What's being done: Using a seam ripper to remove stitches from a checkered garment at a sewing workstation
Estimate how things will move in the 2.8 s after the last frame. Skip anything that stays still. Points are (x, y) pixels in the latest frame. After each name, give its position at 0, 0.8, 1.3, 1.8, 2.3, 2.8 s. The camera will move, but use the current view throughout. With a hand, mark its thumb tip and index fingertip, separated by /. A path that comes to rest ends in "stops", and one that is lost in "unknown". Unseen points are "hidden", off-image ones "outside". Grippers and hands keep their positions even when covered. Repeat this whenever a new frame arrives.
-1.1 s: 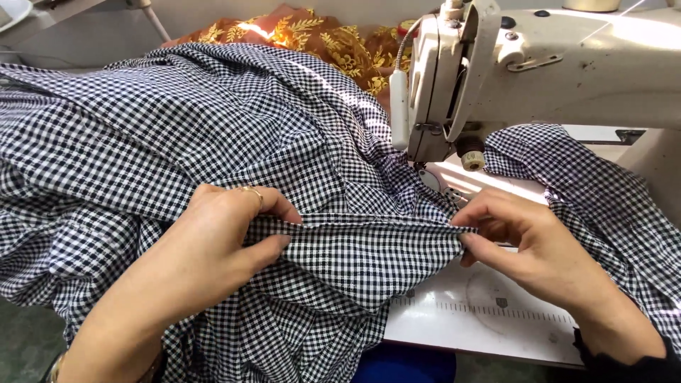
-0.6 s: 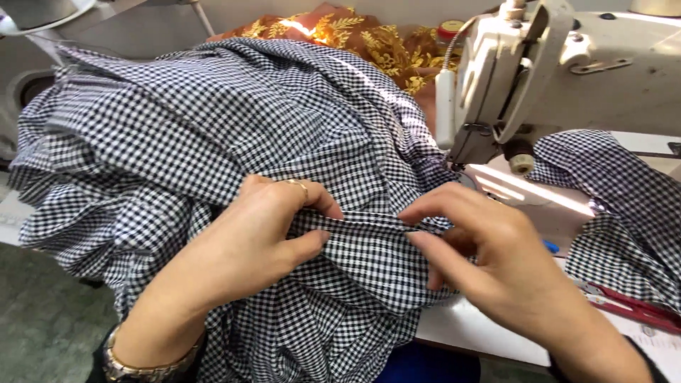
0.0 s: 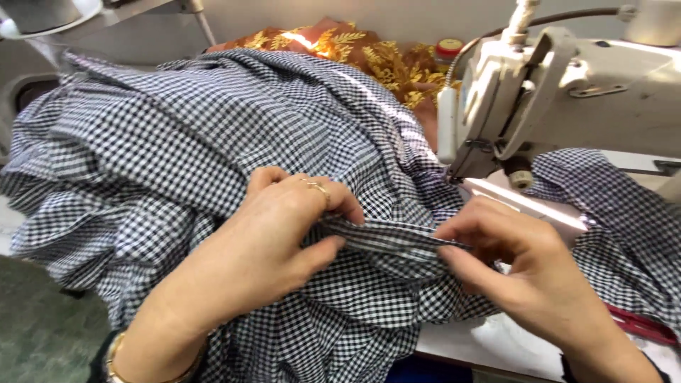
black and white checkered garment: (250, 176) (296, 167) (299, 170) (300, 172) (291, 175) (294, 178)
left hand: (336, 242)/(356, 229) (399, 220)/(394, 202) (415, 231)/(407, 217) (403, 224)/(397, 216) (396, 216)/(388, 217) (375, 210)/(386, 219)
right hand: (442, 252)/(436, 248) (512, 264)/(495, 247) (508, 273)/(489, 253) (473, 272)/(478, 240) (427, 234)/(434, 237) (426, 233)/(425, 224)

